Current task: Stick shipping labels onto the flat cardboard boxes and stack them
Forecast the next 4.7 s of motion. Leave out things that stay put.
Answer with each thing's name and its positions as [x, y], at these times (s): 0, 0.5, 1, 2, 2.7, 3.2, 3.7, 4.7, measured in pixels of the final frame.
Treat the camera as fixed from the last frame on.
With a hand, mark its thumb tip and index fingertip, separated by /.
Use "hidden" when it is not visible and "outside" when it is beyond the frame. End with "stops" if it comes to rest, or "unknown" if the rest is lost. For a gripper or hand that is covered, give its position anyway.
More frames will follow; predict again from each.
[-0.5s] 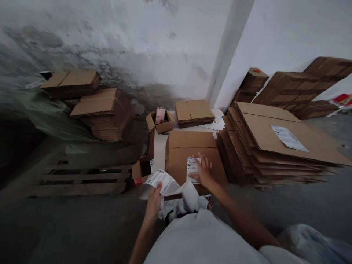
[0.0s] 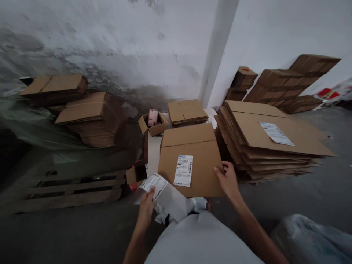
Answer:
strip of white shipping labels: [159, 191] [159, 181] [164, 183] [162, 189] [156, 184] [155, 185] [152, 180] [164, 184]
flat cardboard box: [190, 159] [278, 134] [278, 134] [278, 134] [278, 134] [278, 134] hidden hidden
flat cardboard box: hidden [188, 164] [188, 164] [188, 164] [188, 164] [191, 160] [280, 131] [282, 132]
white shipping label: [184, 170] [281, 137] [281, 137] [281, 137] [281, 137] [281, 137] hidden hidden
white shipping label: hidden hidden [169, 187] [169, 194] [188, 173] [186, 171] [292, 136] [285, 137]
left hand: [158, 186]/[158, 188] [162, 184]/[158, 173] [165, 182]/[169, 181] [166, 187]/[169, 182] [160, 186]/[159, 187] [156, 185]/[157, 185] [153, 182]/[149, 172] [167, 182]/[168, 179]
right hand: [215, 165]/[221, 162] [302, 124]/[302, 120] [184, 190]/[177, 186] [176, 194]/[175, 196] [190, 175]/[191, 162] [215, 167]/[221, 163] [312, 115]/[315, 111] [179, 188]/[176, 189]

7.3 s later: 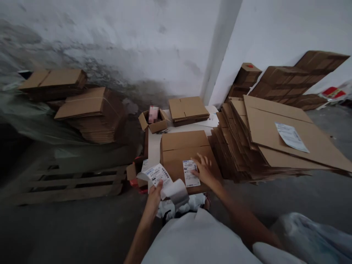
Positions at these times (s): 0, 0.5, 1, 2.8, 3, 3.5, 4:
strip of white shipping labels: [161, 180] [157, 185] [166, 178] [166, 173] [173, 173] [146, 182] [160, 186]
flat cardboard box: [189, 160] [197, 150] [287, 134] hidden hidden hidden hidden
flat cardboard box: hidden hidden [189, 162] [281, 127] [291, 135] stops
white shipping label: [191, 173] [198, 174] [290, 139] hidden hidden hidden hidden
white shipping label: hidden hidden [171, 177] [295, 136] [296, 142] stops
white shipping label: hidden hidden hidden hidden [184, 175] [181, 185] [192, 174]
left hand: [164, 181]/[164, 180] [158, 180]/[159, 179] [173, 183]/[172, 177] [172, 180]/[173, 172] [186, 191]/[188, 189] [150, 182]/[151, 177] [162, 185]/[162, 183]
right hand: [196, 169]/[197, 160] [239, 158]/[244, 146] [235, 157]/[234, 146] [269, 142]/[267, 132] [195, 180]/[191, 164] [200, 166]/[199, 169] [200, 173]/[206, 162]

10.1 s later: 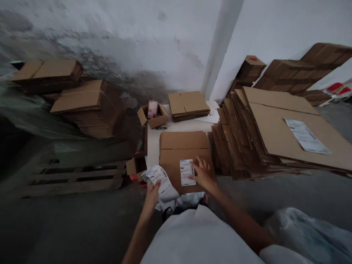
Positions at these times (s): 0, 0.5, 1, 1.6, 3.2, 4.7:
strip of white shipping labels: [159, 183] [157, 185] [167, 178] [153, 182] [170, 172] [158, 180]
flat cardboard box: [186, 161] [207, 149] [306, 137] [306, 137] hidden hidden
white shipping label: [188, 172] [195, 170] [318, 149] [318, 149] hidden hidden
white shipping label: hidden hidden [169, 175] [172, 192] [319, 147] [319, 147]
left hand: [160, 181]/[161, 180] [153, 175]/[154, 177] [172, 183]/[170, 174] [153, 180]/[159, 175] [175, 182]/[169, 174] [156, 179]/[158, 180]
right hand: [192, 176]/[193, 163] [244, 170]/[255, 157] [216, 159]/[218, 150] [189, 188]/[190, 192] [213, 172]/[211, 152] unknown

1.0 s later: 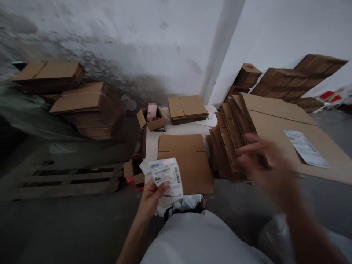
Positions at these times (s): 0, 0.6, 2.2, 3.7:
strip of white shipping labels: [165, 178] [150, 183] [168, 173] [155, 181]
white shipping label: [167, 176] [169, 193] [309, 149] [309, 149]
left hand: [169, 183]/[167, 174] [151, 180]/[157, 176] [173, 182]/[167, 174] [154, 180]/[156, 181]
right hand: [212, 159]/[215, 151] [186, 188]/[187, 191] [210, 171]/[208, 152] unknown

